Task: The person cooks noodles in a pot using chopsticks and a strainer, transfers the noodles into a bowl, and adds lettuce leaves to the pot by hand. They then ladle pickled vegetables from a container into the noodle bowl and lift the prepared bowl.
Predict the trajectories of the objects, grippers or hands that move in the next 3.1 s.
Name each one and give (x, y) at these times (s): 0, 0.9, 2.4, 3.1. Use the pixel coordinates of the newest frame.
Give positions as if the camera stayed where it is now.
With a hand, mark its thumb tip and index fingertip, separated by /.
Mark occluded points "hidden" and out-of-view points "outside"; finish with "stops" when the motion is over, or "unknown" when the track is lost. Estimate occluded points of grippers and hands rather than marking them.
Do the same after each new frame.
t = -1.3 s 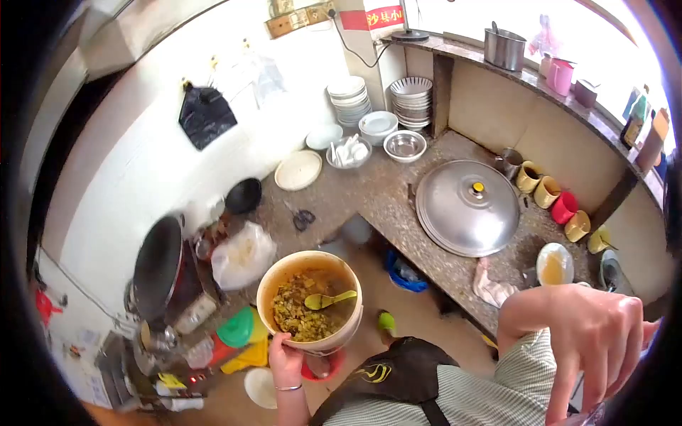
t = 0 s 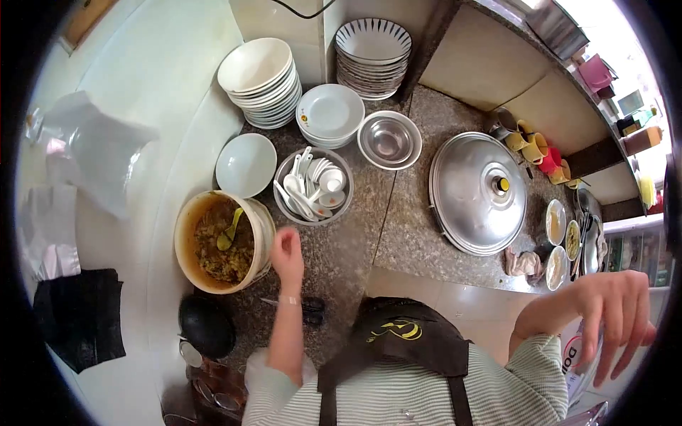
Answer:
white soup spoon: hidden (533, 265) (573, 261) (573, 261)
white bowl of noodle soup with pickled vegetables: (573, 241) (573, 241) (574, 239) (593, 254)
left hand: (296, 234)/(294, 230) (525, 285)/(524, 280) (572, 218)/(564, 221) (594, 234)/(588, 239)

